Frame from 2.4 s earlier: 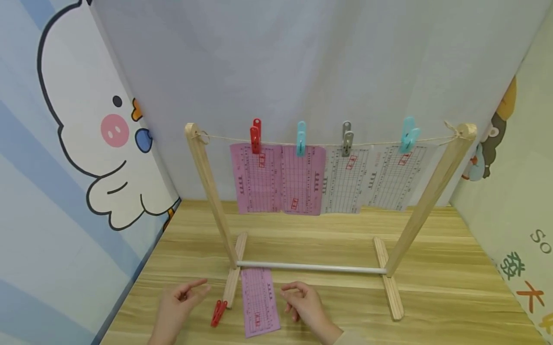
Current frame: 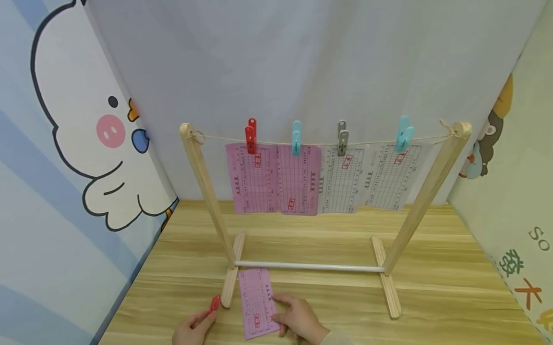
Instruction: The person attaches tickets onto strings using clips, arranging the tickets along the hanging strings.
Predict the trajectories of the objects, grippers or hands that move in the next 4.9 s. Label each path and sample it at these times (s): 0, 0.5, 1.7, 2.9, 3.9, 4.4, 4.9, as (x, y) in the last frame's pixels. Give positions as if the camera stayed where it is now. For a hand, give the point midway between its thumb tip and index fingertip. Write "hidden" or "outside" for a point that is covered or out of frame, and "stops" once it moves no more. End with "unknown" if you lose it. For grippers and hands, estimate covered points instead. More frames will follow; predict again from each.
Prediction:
red plastic clip: (214, 305) (228, 303) (235, 316) (243, 321) (250, 280) (248, 260) (252, 247)
pink paper ticket: (258, 303) (265, 304) (275, 308) (276, 310) (277, 297) (277, 289) (274, 288)
left hand: (215, 303) (226, 299) (238, 309) (243, 298) (246, 264) (245, 247) (247, 236)
right hand: (268, 299) (275, 301) (283, 296) (283, 299) (285, 289) (286, 280) (287, 277)

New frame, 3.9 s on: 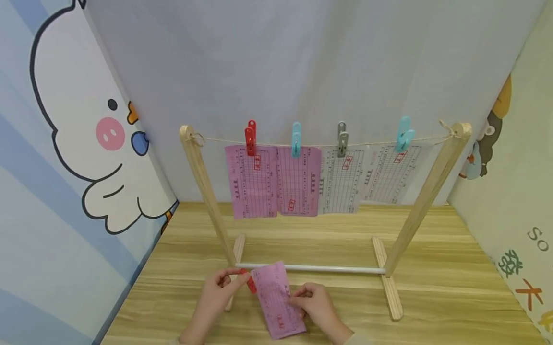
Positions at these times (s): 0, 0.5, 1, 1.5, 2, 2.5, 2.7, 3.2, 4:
red plastic clip: (251, 283) (249, 262) (252, 249) (254, 243) (252, 237) (245, 229) (241, 226) (231, 206) (213, 171)
pink paper ticket: (277, 300) (277, 292) (275, 290) (276, 281) (272, 272) (267, 262) (265, 256) (259, 233) (243, 209)
left hand: (246, 267) (245, 250) (247, 239) (249, 234) (247, 228) (240, 221) (236, 217) (226, 200) (211, 167)
right hand: (286, 292) (286, 282) (287, 280) (287, 274) (284, 265) (280, 256) (278, 252) (272, 233) (258, 211)

